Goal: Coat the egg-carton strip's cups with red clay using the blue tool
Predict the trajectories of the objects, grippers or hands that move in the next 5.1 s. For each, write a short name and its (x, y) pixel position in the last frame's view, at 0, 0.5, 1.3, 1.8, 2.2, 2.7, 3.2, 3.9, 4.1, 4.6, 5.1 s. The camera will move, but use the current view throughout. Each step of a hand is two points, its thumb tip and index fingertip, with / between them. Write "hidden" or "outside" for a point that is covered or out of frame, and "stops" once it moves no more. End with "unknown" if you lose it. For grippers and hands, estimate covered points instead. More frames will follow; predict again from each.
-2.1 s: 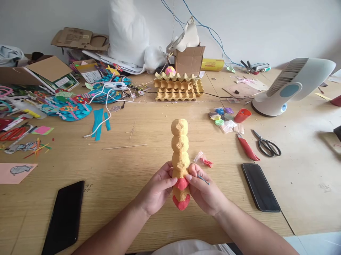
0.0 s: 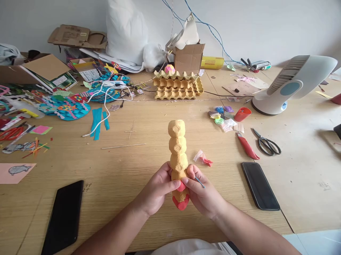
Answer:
thin blue sculpting tool: (199, 182) (198, 183) (204, 173) (204, 175) (204, 176) (203, 177) (203, 177) (199, 179) (199, 179) (203, 174) (200, 178)
left hand: (181, 181)/(183, 168) (180, 181)/(183, 168) (176, 170)/(181, 158) (175, 170)/(178, 161) (174, 169)/(177, 162) (174, 170)/(176, 163) (174, 170)/(179, 164) (179, 176)/(181, 165) (178, 173)/(181, 165) (175, 171)/(179, 155) (178, 173)/(174, 153)
right hand: (184, 177)/(194, 179) (184, 178)/(194, 180) (193, 165)/(194, 171) (191, 169)/(196, 173) (190, 170)/(196, 174) (189, 171)/(195, 174) (188, 173)/(195, 175) (184, 175)/(194, 177) (184, 175)/(194, 177) (190, 167)/(196, 171) (185, 172)/(196, 175)

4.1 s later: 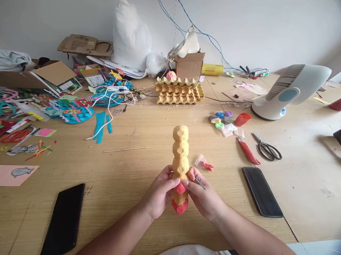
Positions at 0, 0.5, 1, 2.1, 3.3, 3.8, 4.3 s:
thin blue sculpting tool: (200, 183) (204, 178) (201, 182) (203, 182) stops
left hand: (179, 177)/(182, 169) (176, 176)/(180, 160) (179, 177)/(175, 157) (179, 181)/(177, 158) (178, 180)/(177, 159) (177, 182)/(175, 160) (177, 182)/(181, 167)
right hand: (185, 179)/(195, 181) (191, 172)/(197, 175) (186, 176)/(197, 179) (185, 180)/(201, 182) (187, 181)/(202, 183) (193, 178)/(201, 181) (192, 179)/(198, 182)

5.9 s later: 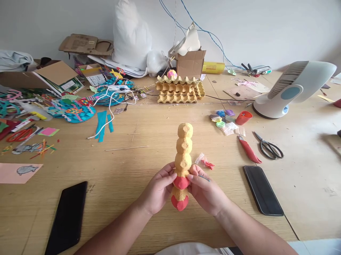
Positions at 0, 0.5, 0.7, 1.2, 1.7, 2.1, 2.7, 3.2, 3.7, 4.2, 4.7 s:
thin blue sculpting tool: (204, 178) (203, 177) (204, 176) (205, 177) (204, 181) (201, 183) (204, 186) (205, 185) (202, 181) (201, 178) (205, 179)
left hand: (176, 172)/(182, 164) (177, 172)/(182, 163) (177, 171)/(183, 160) (178, 172)/(179, 156) (179, 177)/(178, 157) (175, 167)/(178, 166) (177, 169)/(180, 168) (176, 168)/(179, 166) (176, 171)/(179, 166) (178, 174)/(183, 169) (173, 167)/(178, 163)
right hand: (189, 174)/(196, 177) (187, 173)/(194, 176) (190, 169)/(194, 174) (191, 169)/(199, 177) (188, 177)/(199, 179) (185, 184)/(198, 181) (181, 189)/(200, 184) (185, 183)/(200, 183) (185, 183)/(197, 180) (187, 180)/(193, 176) (190, 175)/(198, 178)

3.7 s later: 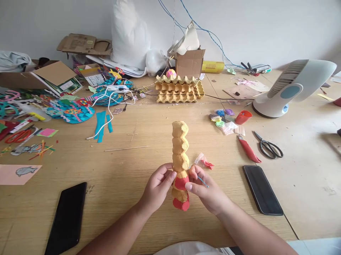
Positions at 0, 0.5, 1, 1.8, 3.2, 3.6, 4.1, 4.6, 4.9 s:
thin blue sculpting tool: (202, 181) (201, 178) (205, 179) (206, 179) (209, 188) (209, 167) (198, 170) stops
left hand: (176, 171)/(178, 166) (178, 174)/(182, 169) (172, 167)/(177, 163) (178, 178)/(179, 158) (174, 174)/(176, 160) (172, 173)/(176, 159) (173, 171)/(177, 157) (177, 177)/(175, 156) (175, 177)/(176, 157)
right hand: (185, 183)/(197, 180) (186, 180)/(192, 176) (190, 175)/(198, 177) (191, 172)/(200, 178) (193, 187)/(194, 188) (209, 161)/(201, 171) (189, 175)/(187, 179) stops

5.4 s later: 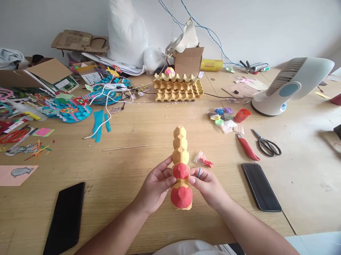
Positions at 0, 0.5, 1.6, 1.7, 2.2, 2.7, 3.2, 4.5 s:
left hand: (176, 177)/(175, 155) (176, 179)/(175, 154) (169, 165)/(178, 160) (171, 167)/(178, 161) (173, 170)/(176, 163) (172, 168)/(176, 161) (174, 175)/(179, 157) (179, 190)/(179, 176)
right hand: (188, 177)/(185, 179) (184, 180)/(189, 185) (182, 185)/(185, 187) (184, 184)/(183, 185) (182, 186)/(189, 188) (184, 184)/(186, 184) (189, 174)/(188, 179) (186, 185)/(188, 187)

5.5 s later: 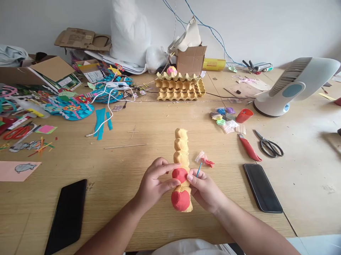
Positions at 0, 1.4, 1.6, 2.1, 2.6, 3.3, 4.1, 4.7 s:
yellow egg-carton strip with red clay: (182, 170) (182, 165) (183, 162) (184, 164) (181, 165) (186, 166) stops
left hand: (178, 179)/(181, 165) (179, 177)/(183, 173) (179, 179)/(184, 175) (177, 180)/(183, 178) (176, 176)/(184, 181) (180, 179)/(184, 182) (180, 178)/(183, 181) (178, 179)/(183, 179)
right hand: (188, 174)/(190, 181) (192, 175)/(188, 177) (188, 180)/(187, 178) (192, 180)/(189, 181) (189, 186)/(185, 183) (186, 182)/(181, 181) (186, 180)/(182, 180) (189, 174)/(186, 180)

